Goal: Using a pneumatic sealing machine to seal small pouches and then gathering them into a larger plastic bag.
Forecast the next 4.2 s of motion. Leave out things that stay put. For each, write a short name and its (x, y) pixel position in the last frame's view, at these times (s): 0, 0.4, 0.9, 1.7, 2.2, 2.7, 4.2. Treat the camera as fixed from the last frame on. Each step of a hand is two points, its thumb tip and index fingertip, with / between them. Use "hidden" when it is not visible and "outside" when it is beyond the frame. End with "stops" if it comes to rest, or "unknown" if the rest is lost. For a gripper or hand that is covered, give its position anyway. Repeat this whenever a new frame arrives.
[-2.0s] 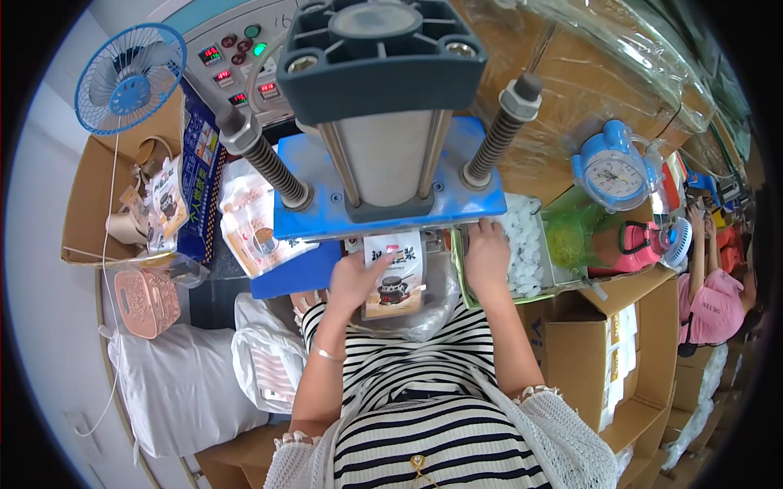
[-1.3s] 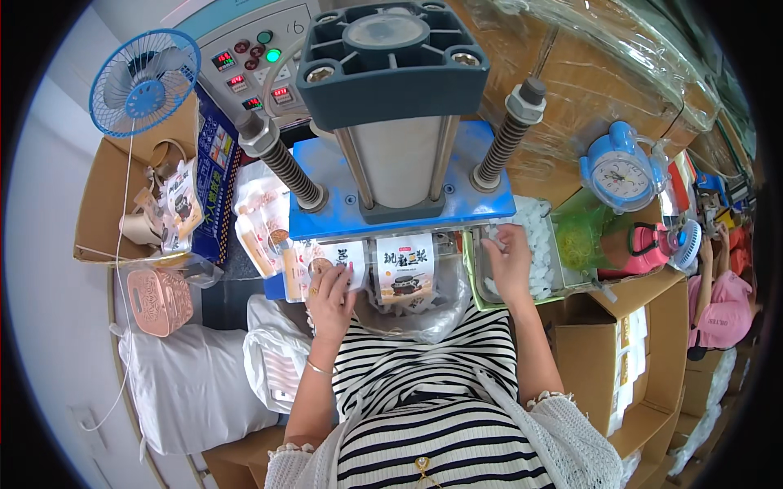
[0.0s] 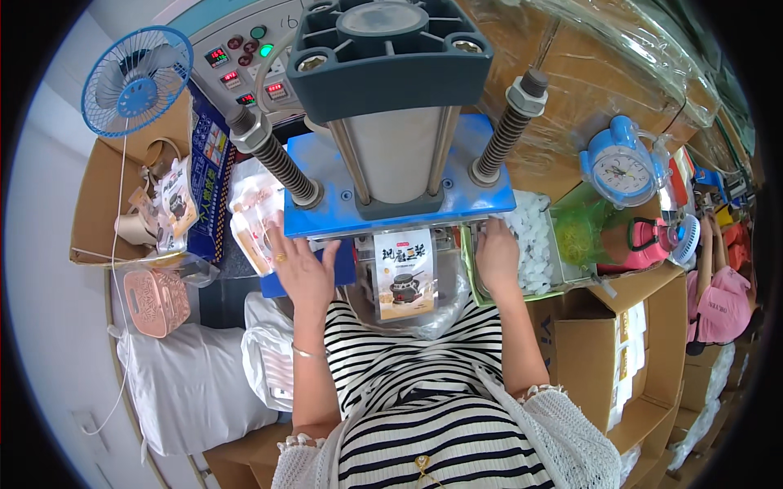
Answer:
printed white pouch: (266, 236) (319, 265) (409, 288) (397, 275) hidden hidden hidden
printed white pouch: hidden hidden (307, 255) (330, 283) (396, 296) (400, 275) hidden
printed white pouch: hidden hidden hidden hidden (278, 240) (278, 240) (410, 302)
small white plastic spout: hidden (480, 239) (412, 258) hidden hidden hidden hidden
small white plastic spout: hidden hidden hidden (478, 231) (410, 274) hidden hidden
left hand: (328, 236)/(307, 228) (339, 282)/(336, 271) (401, 290)/(400, 292) (346, 292)/(338, 286) (393, 307)/(385, 314) (394, 262)/(395, 271) (407, 289)/(407, 292)
right hand: (480, 242)/(482, 230) (477, 247)/(479, 238) (412, 259)/(410, 246) (475, 238)/(475, 230) (416, 274)/(405, 262) (479, 249)/(481, 239) (418, 262)/(411, 255)

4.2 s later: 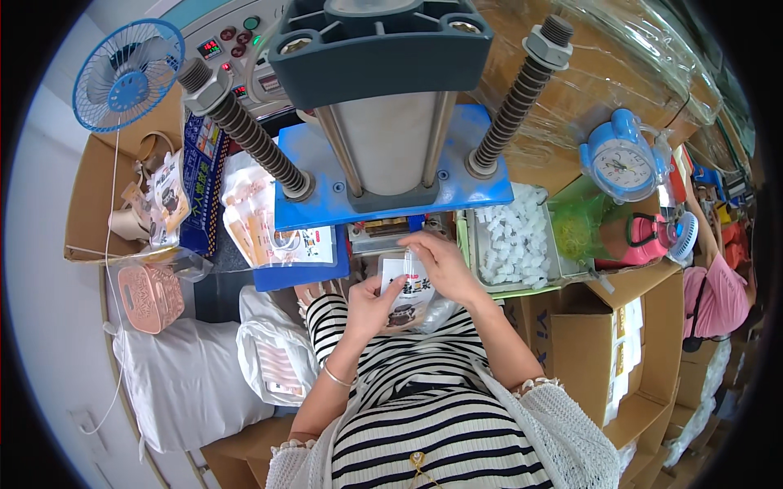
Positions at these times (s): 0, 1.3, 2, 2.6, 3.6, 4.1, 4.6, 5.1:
printed white pouch: (405, 292) (393, 281) hidden hidden hidden hidden hidden hidden
printed white pouch: (297, 244) (342, 271) (400, 289) (394, 261) hidden hidden hidden hidden
printed white pouch: hidden (267, 230) (267, 230) (284, 240) (258, 256) (392, 278) (396, 268) (397, 257)
printed white pouch: hidden hidden hidden hidden hidden (294, 252) (294, 252) (328, 272)
small white plastic spout: hidden (486, 235) (400, 237) hidden hidden hidden hidden hidden
small white plastic spout: hidden hidden hidden hidden (414, 273) (399, 249) hidden hidden
left hand: (401, 279)/(401, 282) (351, 280)/(340, 278) (399, 270)/(400, 273) (343, 266)/(309, 246) (281, 277)/(280, 264) (391, 282)/(390, 282) (385, 241)/(387, 247) (341, 280)/(330, 274)
right hand: (413, 252)/(405, 244) (482, 237)/(480, 227) (436, 243)/(438, 231) (484, 241)/(482, 222) (419, 271)/(414, 255) (402, 250)/(398, 230) (481, 230)/(481, 222) (471, 242)/(473, 226)

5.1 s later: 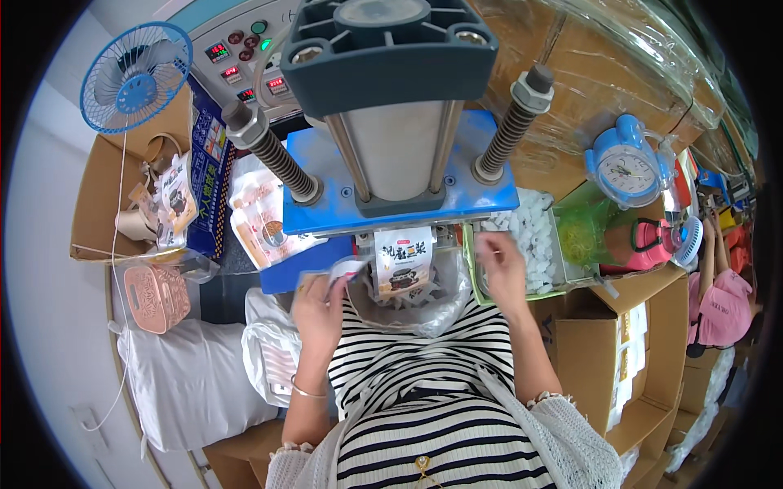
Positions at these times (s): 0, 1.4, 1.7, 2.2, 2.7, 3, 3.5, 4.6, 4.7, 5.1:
printed white pouch: (335, 275) (403, 256) hidden hidden hidden hidden hidden hidden hidden hidden
printed white pouch: (274, 232) (274, 232) (314, 268) (413, 294) (403, 264) (403, 264) hidden hidden hidden hidden
printed white pouch: hidden hidden (274, 230) (274, 230) (274, 230) (314, 260) (394, 279) (406, 270) (402, 267) (403, 262)
printed white pouch: hidden hidden hidden hidden hidden hidden (273, 231) (273, 231) (273, 231) (314, 260)
small white plastic spout: hidden (490, 223) (480, 249) (417, 252) hidden hidden hidden hidden hidden hidden
left hand: (348, 283)/(337, 277) (349, 262)/(312, 234) (338, 285)/(329, 275) (403, 283)/(403, 286) (366, 248)/(338, 240) (353, 282)/(337, 264) (378, 287)/(372, 282) (389, 245)/(387, 260) (383, 248)/(367, 258) (351, 286)/(334, 268)
right hand: (478, 247)/(479, 231) (489, 233)/(490, 221) (479, 249)/(479, 241) (419, 250)/(417, 236) (484, 234)/(488, 229) (477, 231)/(480, 220) (443, 253)/(444, 236) (479, 244)/(484, 235) (484, 247)/(489, 242) (477, 244)/(482, 233)

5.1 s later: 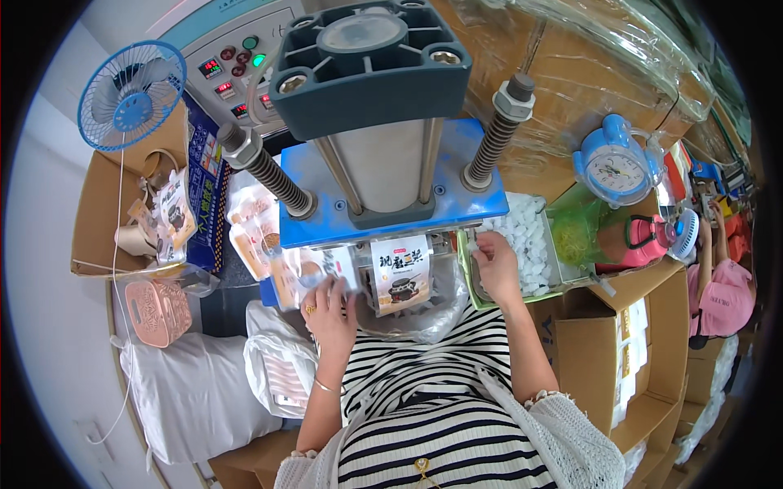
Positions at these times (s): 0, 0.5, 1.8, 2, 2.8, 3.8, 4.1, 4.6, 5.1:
printed white pouch: (314, 273) (400, 296) (401, 280) (401, 276) hidden hidden hidden hidden hidden
printed white pouch: hidden (270, 246) (270, 246) (270, 246) (404, 301) (395, 270) (395, 270) hidden hidden
printed white pouch: hidden hidden hidden hidden (278, 244) (319, 286) (397, 296) (401, 281) (401, 275)
printed white pouch: hidden hidden hidden hidden hidden (272, 246) (272, 246) (272, 246) (320, 276)
small white plastic spout: (476, 246) (434, 257) hidden hidden hidden hidden hidden hidden hidden
small white plastic spout: hidden hidden hidden hidden hidden (492, 236) (417, 272) hidden hidden
left hand: (352, 297)/(335, 280) (384, 304)/(379, 296) (388, 260)/(385, 272) (352, 260)/(324, 254) (400, 297)/(398, 300) (343, 297)/(334, 286) (386, 305)/(379, 301) (395, 263)/(392, 266) (346, 293)/(328, 280)
right hand: (473, 252)/(478, 241) (443, 261)/(442, 248) (479, 241)/(480, 231) (481, 242)/(483, 236) (414, 267)/(409, 259) (491, 242)/(491, 234) (430, 262)/(420, 256) (485, 257)/(486, 246) (480, 249)/(484, 237)

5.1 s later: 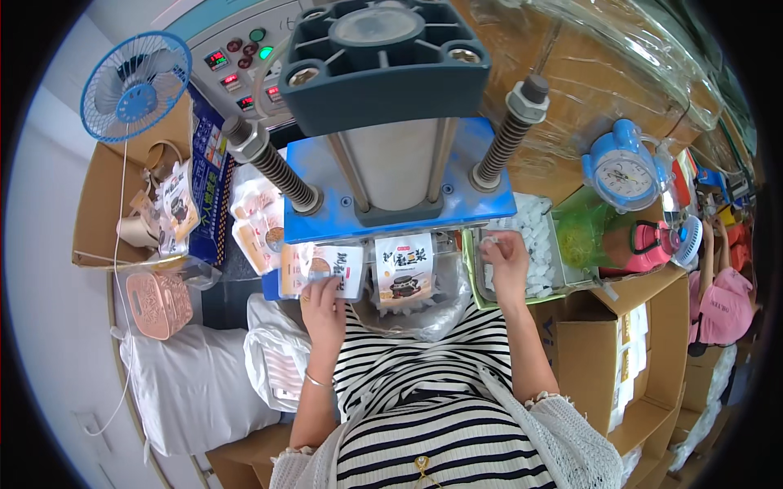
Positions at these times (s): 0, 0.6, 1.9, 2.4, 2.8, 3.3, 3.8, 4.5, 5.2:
printed white pouch: (322, 270) (412, 298) hidden hidden hidden hidden hidden hidden hidden
printed white pouch: hidden (282, 236) (403, 293) (412, 296) (412, 298) (408, 301) (403, 270) (403, 270) hidden
printed white pouch: hidden hidden (276, 238) (276, 238) (276, 238) (276, 238) (276, 238) (421, 324) (408, 291)
small white plastic spout: (488, 242) (418, 260) hidden hidden hidden hidden hidden hidden hidden
small white plastic spout: hidden hidden hidden hidden (428, 253) (410, 250) (408, 249) (403, 248) hidden
small white plastic spout: hidden hidden hidden hidden hidden hidden hidden (424, 241) (421, 270)
left hand: (348, 288)/(330, 274) (404, 288)/(402, 295) (396, 298)/(391, 296) (410, 296)/(409, 297) (407, 292)/(408, 295) (402, 282)/(406, 283) (343, 249)/(315, 241) (412, 305)/(415, 303) (409, 295)/(408, 298)
right hand: (484, 246)/(489, 235) (417, 258)/(417, 245) (428, 260)/(422, 252) (423, 261)/(418, 253) (428, 257)/(427, 244) (432, 256)/(434, 243) (487, 248)/(489, 237) (429, 254)/(425, 240) (434, 269)/(421, 257)

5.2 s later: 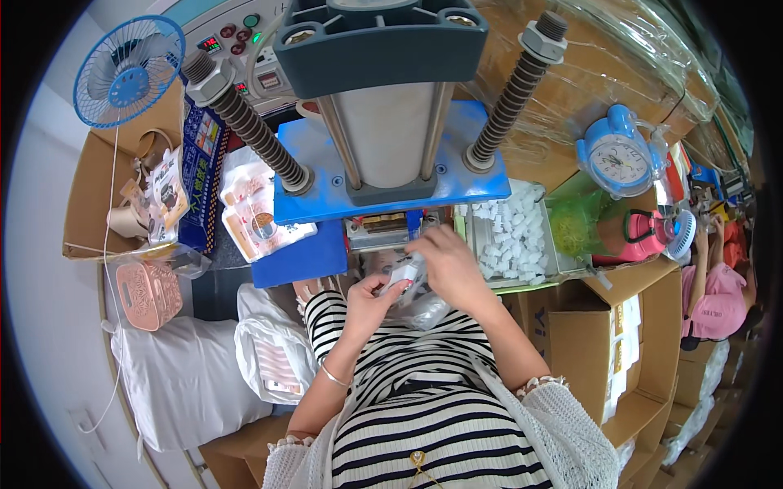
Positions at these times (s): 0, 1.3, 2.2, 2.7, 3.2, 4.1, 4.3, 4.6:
printed white pouch: (403, 278) (398, 258) hidden hidden hidden hidden hidden hidden
printed white pouch: (268, 224) (328, 268) (400, 261) (398, 258) hidden hidden hidden hidden
printed white pouch: hidden (268, 222) (268, 222) (311, 255) (403, 280) (396, 251) stops
printed white pouch: hidden hidden hidden hidden (270, 222) (288, 239) (309, 255) (395, 273)
small white plastic spout: hidden hidden hidden (478, 237) hidden hidden hidden (395, 221)
small white plastic spout: hidden hidden hidden hidden hidden hidden (479, 241) (413, 254)
left hand: (403, 283)/(402, 286) (343, 276)/(337, 270) (378, 239)/(364, 246) (336, 277)/(323, 261) (399, 289)/(393, 289) (339, 255)/(312, 239) (335, 275)/(327, 266) (384, 285)/(378, 284)
right hand: (429, 257)/(416, 243) (463, 245)/(463, 234) (489, 241)/(491, 231) (483, 232)/(479, 229) (409, 258)/(405, 250) (486, 229)/(485, 221) (482, 237)/(478, 231) (422, 247)/(413, 238)

